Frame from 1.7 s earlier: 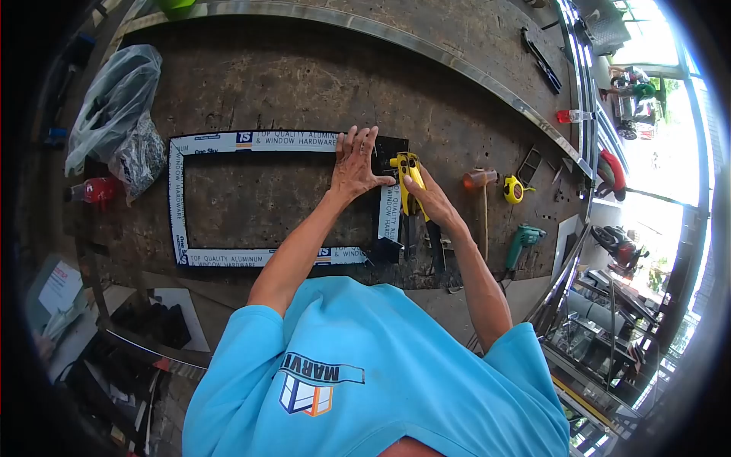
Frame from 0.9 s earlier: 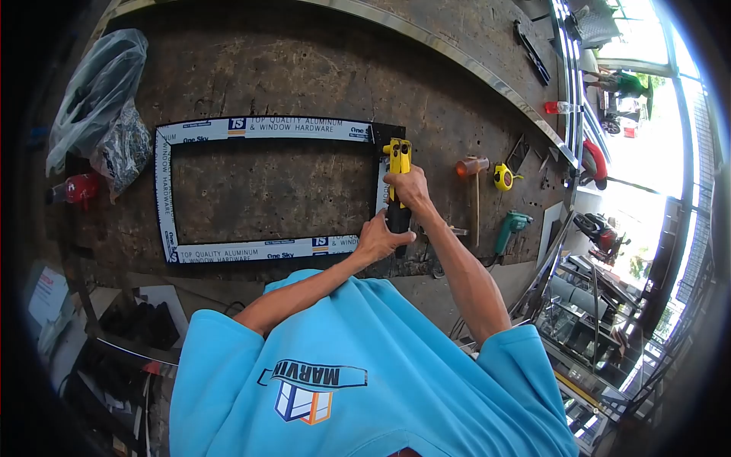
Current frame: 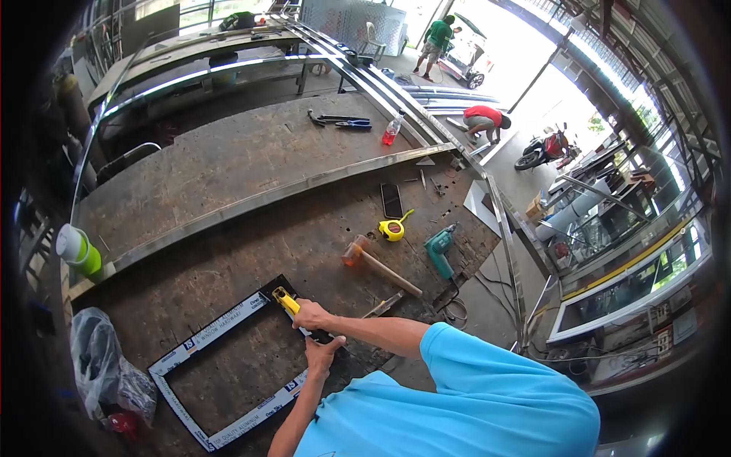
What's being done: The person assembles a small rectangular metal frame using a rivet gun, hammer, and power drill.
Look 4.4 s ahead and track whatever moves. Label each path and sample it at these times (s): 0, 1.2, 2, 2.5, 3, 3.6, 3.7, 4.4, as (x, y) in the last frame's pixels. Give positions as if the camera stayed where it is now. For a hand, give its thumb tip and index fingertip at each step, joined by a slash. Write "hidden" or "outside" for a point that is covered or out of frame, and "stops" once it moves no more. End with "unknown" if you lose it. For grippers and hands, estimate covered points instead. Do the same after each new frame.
yellow hand rivet gun: (302, 314) (296, 308) (310, 324) (377, 395) (259, 417) (310, 372) (331, 351) (354, 290)
small silver rivet: hidden hidden hidden hidden (131, 378) (265, 357) (290, 335) (318, 269)
left hand: (342, 338)/(322, 329) (317, 325)/(325, 329) (283, 364)/(276, 357) (133, 396)/(130, 390) (130, 383)/(131, 378) (248, 350)/(253, 347) (272, 332)/(276, 329) (312, 263)/(316, 264)
right hand: (293, 326)/(294, 306) (300, 317)/(299, 300) (298, 329)/(302, 320) (386, 409)/(375, 394) (264, 438)/(253, 412) (316, 393)/(307, 369) (337, 372)/(327, 350) (367, 313)/(351, 293)

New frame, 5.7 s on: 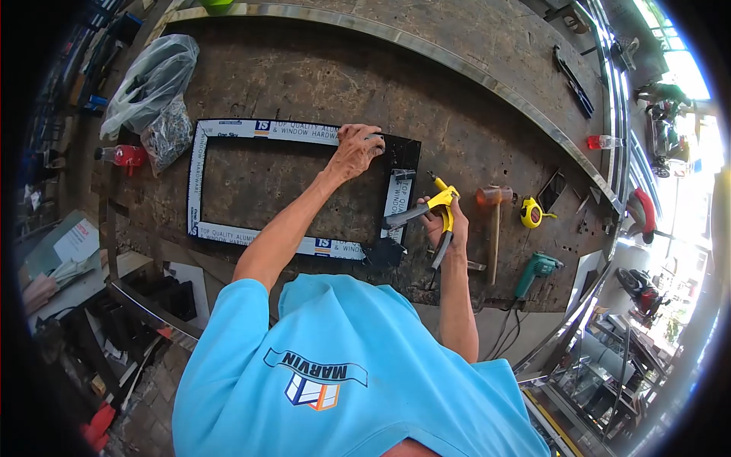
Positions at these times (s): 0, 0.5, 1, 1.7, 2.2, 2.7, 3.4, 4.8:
black rectangular metal frame with white protective film: (298, 189) (297, 185) (299, 196) (300, 197) (301, 198) (298, 197) (299, 198) (305, 205)
yellow hand rivet gun: (435, 210) (443, 201) (426, 201) (443, 193) (457, 195) stops
orange mallet with wooden handle: (495, 223) (495, 223) (495, 223) (495, 223) (496, 215) (435, 233) (467, 233) (457, 220)
left hand: (379, 154)/(383, 144) (372, 143)/(375, 135) (379, 153)/(383, 147) (390, 174)/(389, 146) (395, 188)/(386, 142) (377, 158)/(380, 147) (369, 169)/(371, 139) (396, 209)/(396, 157)
right hand: (458, 197)/(439, 190) (463, 189)/(451, 186) (441, 186)/(429, 186) (426, 193)/(449, 172) (489, 216)/(505, 215) (423, 229)/(426, 219) (470, 217)/(467, 223) (453, 213)/(455, 205)

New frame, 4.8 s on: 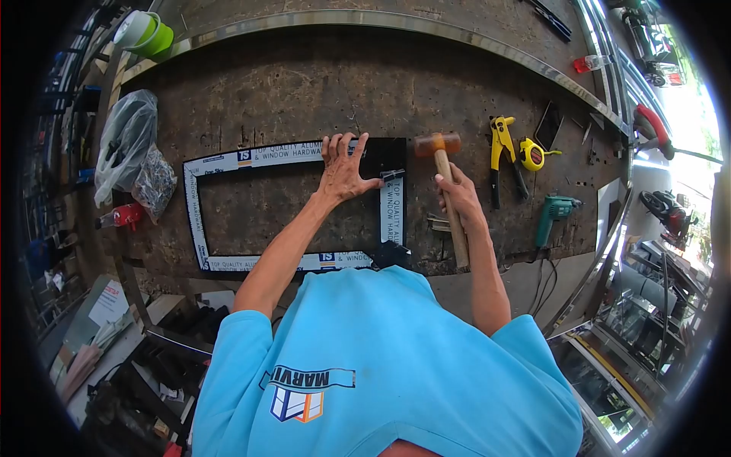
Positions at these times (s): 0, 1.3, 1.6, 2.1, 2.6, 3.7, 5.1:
black rectangular metal frame with white protective film: (295, 208) (287, 207) (283, 208) (276, 208) (279, 212) (279, 212) (272, 213)
yellow hand rivet gun: (504, 154) (394, 189) (385, 191) (395, 177) (382, 187) (382, 180) (489, 227)
orange mallet with wooden handle: (447, 183) (453, 154) stops
left hand: (382, 188)/(365, 136) (379, 190)/(360, 146) (377, 186)/(357, 146) (375, 187)/(357, 149) (398, 258)/(402, 233) (401, 245)/(389, 214) (293, 250)/(299, 247)
right hand: (439, 177)/(442, 167) (387, 186)/(392, 182) (370, 184)/(382, 179) (377, 192)/(395, 181) (369, 187)/(383, 191) (374, 183)/(383, 176) (279, 170)/(275, 137)

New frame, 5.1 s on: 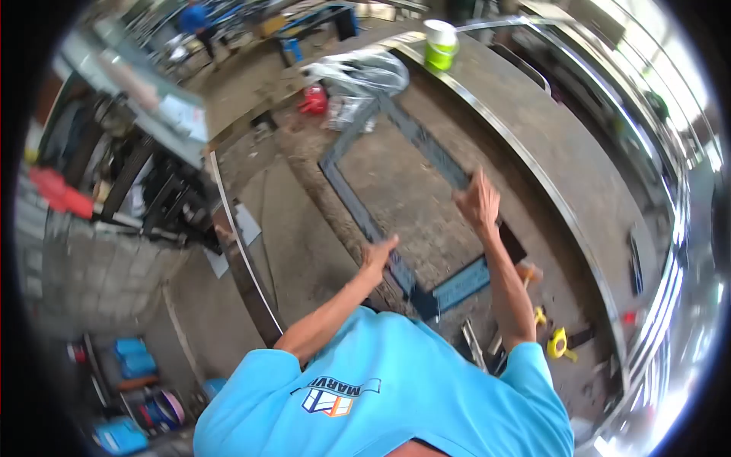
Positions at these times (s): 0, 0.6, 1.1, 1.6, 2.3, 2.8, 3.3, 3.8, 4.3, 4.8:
black rectangular metal frame with white protective film: (413, 208) (542, 118) (416, 225) (429, 261) (445, 232) (405, 229) (408, 230) (401, 228) stops
left hand: (396, 238)/(391, 246) (467, 39)/(453, 2) (440, 189)/(451, 173) (342, 258)/(360, 263) (417, 160)/(433, 146) (446, 187)/(436, 180) (467, 283)/(487, 242) (468, 286)/(484, 244) (470, 287)/(483, 237) (474, 275)/(470, 222)
right hand: (457, 191)/(473, 177) (573, 194)/(577, 180) (391, 271)/(389, 268) (497, 221)/(500, 216) (431, 241)/(437, 231) (363, 273)/(361, 272) (498, 261)/(506, 254) (494, 262)/(498, 252) (498, 259)/(507, 244) (490, 265)/(498, 257)

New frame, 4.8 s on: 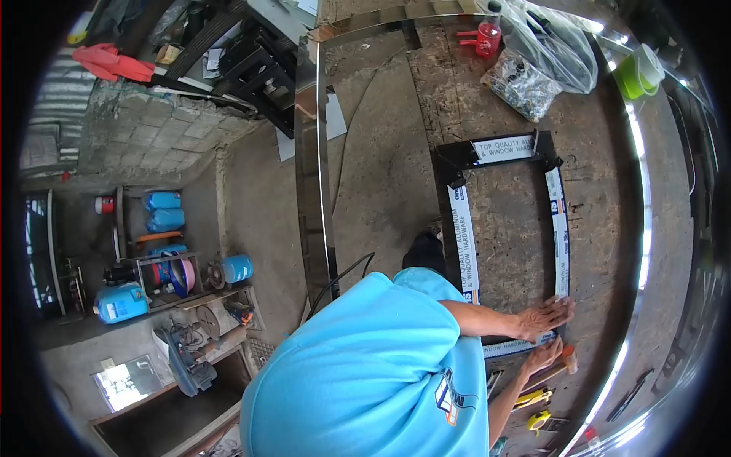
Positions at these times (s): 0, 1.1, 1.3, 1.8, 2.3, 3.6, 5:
left hand: (535, 344)/(569, 304) (521, 343)/(567, 319) (521, 344)/(566, 319) (519, 345)/(566, 321) (516, 341)/(565, 321) (462, 344)/(497, 350) (460, 343)/(493, 352)
right hand: (552, 339)/(561, 336) (556, 344)/(576, 342) (557, 343)/(578, 342) (557, 343)/(578, 340) (540, 397)/(547, 385) (467, 357)/(476, 370) (461, 351)/(468, 358)

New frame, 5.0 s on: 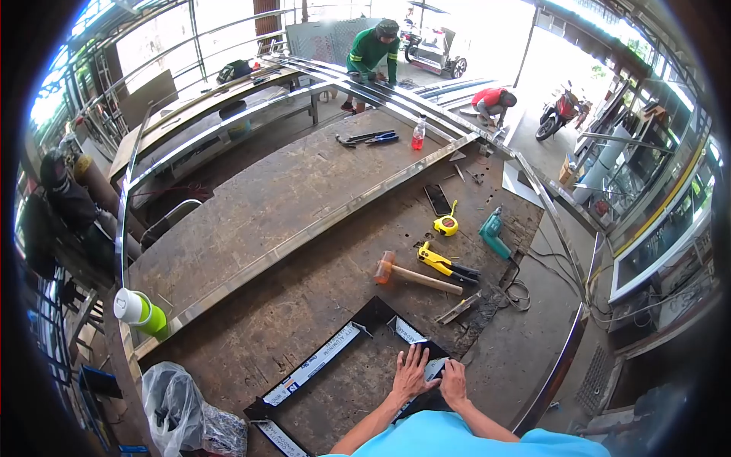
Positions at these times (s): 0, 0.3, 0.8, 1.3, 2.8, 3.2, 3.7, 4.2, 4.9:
left hand: (438, 379)/(425, 350) (438, 379)/(427, 351) (437, 379)/(426, 350) (436, 378)/(426, 349) (437, 378)/(423, 348) (437, 377)/(422, 344) (423, 387)/(422, 383) (434, 370)/(419, 361) (443, 370)/(431, 359)
right hand: (443, 373)/(445, 363) (442, 368)/(442, 363) (441, 370)/(443, 360) (442, 369)/(442, 359) (447, 367)/(449, 349) (445, 360)/(443, 341) (453, 360)/(450, 350) (430, 338)/(425, 332) (452, 295)/(448, 290)

